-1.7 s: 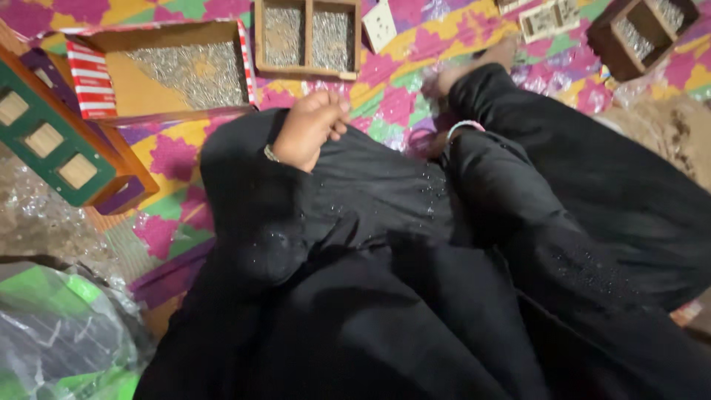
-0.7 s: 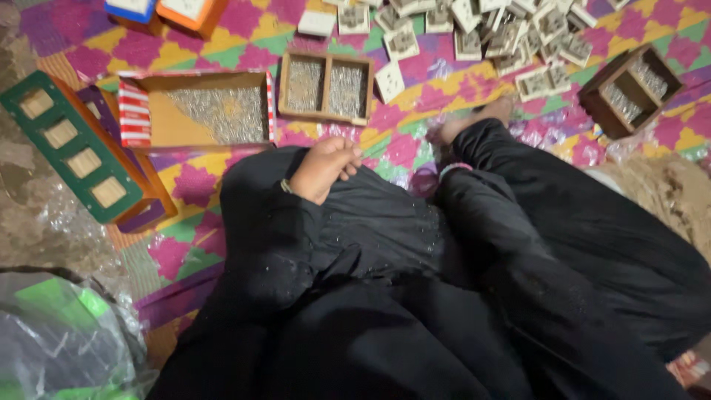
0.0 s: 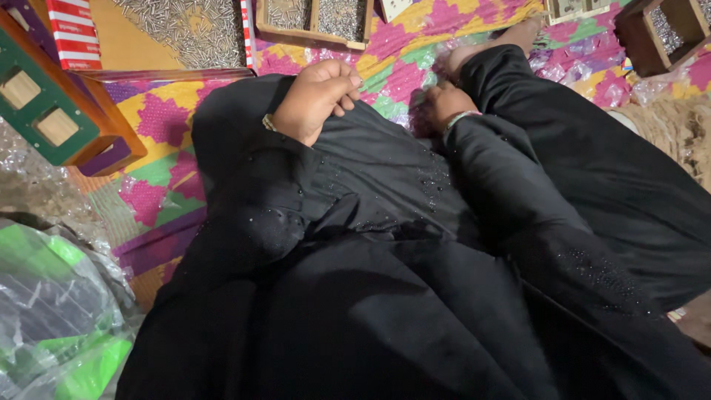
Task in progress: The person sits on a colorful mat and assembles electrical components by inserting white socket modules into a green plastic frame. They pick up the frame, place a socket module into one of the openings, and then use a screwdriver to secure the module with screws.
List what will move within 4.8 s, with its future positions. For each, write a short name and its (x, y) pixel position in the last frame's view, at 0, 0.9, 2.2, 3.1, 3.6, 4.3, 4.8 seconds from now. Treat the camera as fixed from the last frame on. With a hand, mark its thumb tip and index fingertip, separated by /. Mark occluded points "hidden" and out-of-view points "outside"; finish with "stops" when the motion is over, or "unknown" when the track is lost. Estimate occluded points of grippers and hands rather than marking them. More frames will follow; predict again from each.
left hand: (354, 80)/(357, 86) (358, 80)/(359, 89) (355, 79)/(356, 89) (363, 52)/(369, 61) (361, 51)/(365, 50) (334, 52)/(338, 56) (340, 68)/(343, 75)
right hand: (429, 108)/(430, 95) (416, 123)/(418, 108) (433, 73)/(427, 60) (424, 74)/(423, 79) (409, 80)/(404, 82) (420, 116)/(413, 117) (428, 100)/(422, 101)

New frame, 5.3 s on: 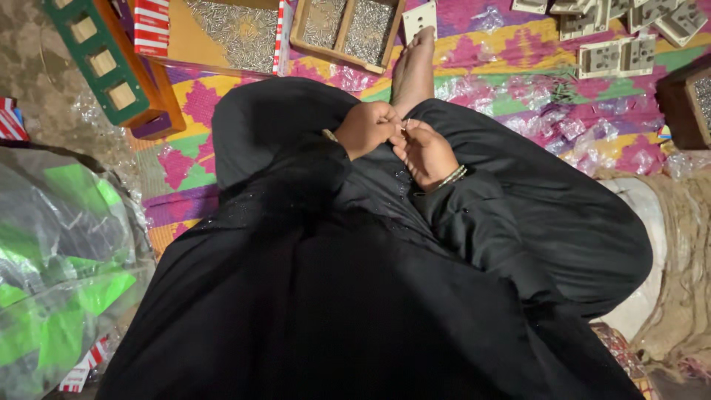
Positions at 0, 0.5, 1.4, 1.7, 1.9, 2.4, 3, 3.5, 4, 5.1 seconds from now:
left hand: (396, 125)/(396, 126) (392, 127)/(392, 127) (286, 43)/(286, 42) (292, 35)/(311, 43) (363, 71)/(383, 91) (372, 69)/(387, 91) (445, 119)/(459, 105) outside outside outside
right hand: (411, 125)/(405, 124) (398, 130)/(393, 134) (401, 132)/(391, 126) (416, 121)/(401, 115) (423, 118)/(412, 105) (398, 148)/(396, 130) (380, 165)/(378, 148) (383, 156)/(382, 139) (388, 166)/(390, 146) (409, 149)/(408, 135)

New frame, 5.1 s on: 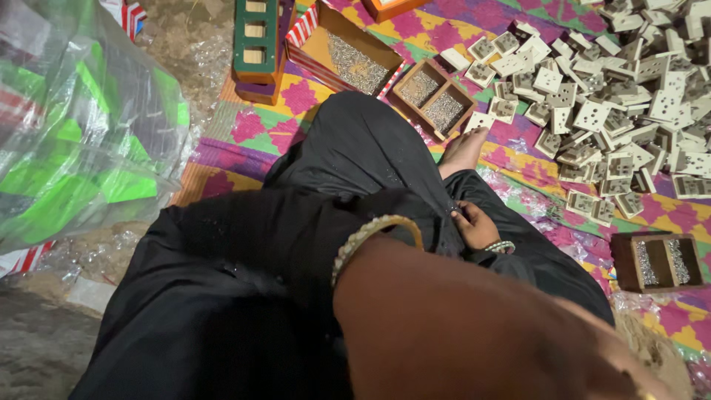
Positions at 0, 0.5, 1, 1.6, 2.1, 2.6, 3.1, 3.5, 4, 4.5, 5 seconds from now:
green four-slot frame plate: (256, 18) (256, 18) (256, 18) (248, 8) (256, 11) (246, 7) outside (548, 176) (571, 211) (564, 213) (540, 219)
orange-sided wooden switch box: (262, 39) (262, 39) (262, 39) (256, 23) (268, 23) (253, 22) (386, 9) (530, 166) (553, 196) (540, 214) (521, 220)
left hand: outside outside (402, 108)/(398, 110) (271, 69)/(231, 51) (277, 69)/(233, 39) (253, 51)/(202, 28) (337, 50)/outside (466, 175)/(512, 151) (498, 191)/(526, 195) (460, 194)/(465, 180) (446, 191)/(441, 187)
right hand: (453, 214)/(453, 205) (451, 214)/(453, 205) (440, 221)/(440, 212) (430, 213)/(432, 203) (433, 217)/(437, 207) (434, 218)/(440, 207) (456, 209)/(465, 193) (507, 219)/(554, 185) (534, 219)/(563, 192) (527, 226)/(570, 197) (516, 224)/(541, 200)

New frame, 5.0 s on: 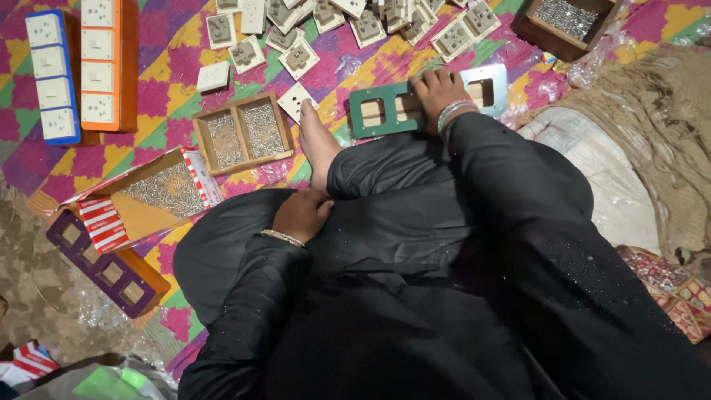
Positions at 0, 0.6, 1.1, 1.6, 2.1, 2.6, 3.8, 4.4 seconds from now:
green four-slot frame plate: (429, 101) (422, 113) (420, 126) (419, 125) (417, 120) (417, 123) (430, 115) (436, 104)
orange-sided wooden switch box: (424, 107) (420, 116) (420, 107) (418, 104) (417, 117) (419, 119) (437, 113) (444, 105)
right hand: (423, 119)/(414, 75) (440, 112)/(438, 88) (452, 113)/(448, 101) (449, 123)/(444, 98) (430, 113)/(443, 102) (426, 120)/(432, 115) (421, 117)/(442, 108) (425, 103)/(454, 97)

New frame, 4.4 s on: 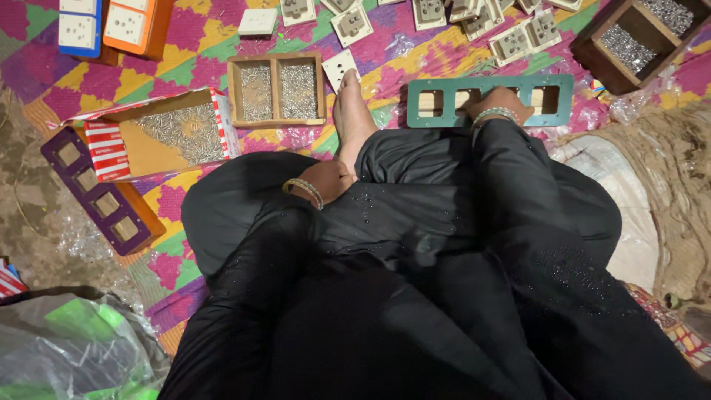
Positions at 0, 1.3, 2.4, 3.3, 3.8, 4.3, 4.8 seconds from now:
green four-slot frame plate: (489, 101) (506, 65) (464, 99) (476, 103) (470, 107) (459, 114) (452, 132)
orange-sided wooden switch box: (487, 104) (485, 89) stops
white socket module: (340, 69) (340, 69) (340, 69) (338, 62) (333, 44) (350, 114) (362, 151)
left hand: (355, 179)/(346, 181) (351, 175)/(341, 178) (388, 153)/(387, 145) (331, 59)/(325, 39) (321, 42)/(317, 30) (333, 98)/(345, 90) (351, 136)/(357, 129)
right hand: (465, 98)/(494, 99) (487, 68)/(502, 62) (442, 111)/(462, 98) (430, 125)/(459, 56) (427, 128)/(447, 63) (413, 142)/(411, 86) (407, 160)/(394, 115)

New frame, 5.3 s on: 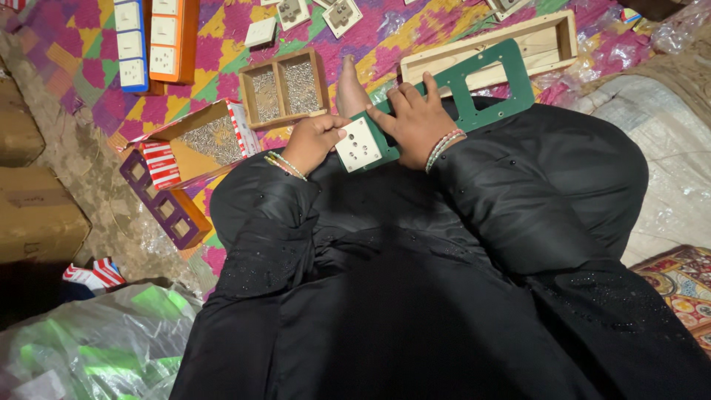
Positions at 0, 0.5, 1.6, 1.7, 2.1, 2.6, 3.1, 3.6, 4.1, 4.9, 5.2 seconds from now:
green four-slot frame plate: (435, 106) (435, 108) (426, 108) (421, 107) (407, 117) (394, 148) (377, 155) (374, 164) (317, 56) (419, 142) (411, 143)
white socket module: (358, 144) (356, 142) (349, 129) (346, 123) (326, 140) (312, 166) (305, 164) (304, 175) (294, 67) (385, 79) (371, 76)
left hand: (344, 132)/(350, 126) (358, 139)/(352, 114) (365, 163)/(325, 99) (358, 167)/(315, 98) (350, 184)/(310, 107) (343, 196)/(306, 127) (330, 198)/(299, 124) (331, 203)/(303, 134) (337, 173)/(327, 142) (307, 114)/(307, 110) (313, 80)/(314, 77)
right hand: (399, 153)/(371, 106) (395, 157)/(372, 106) (387, 146)/(368, 98) (383, 142)/(369, 92) (372, 155)/(351, 103) (376, 184)/(342, 129) (365, 201)/(324, 154) (352, 204)/(311, 188) (331, 106)/(318, 43) (414, 65)/(405, 49) (399, 72)/(391, 51)

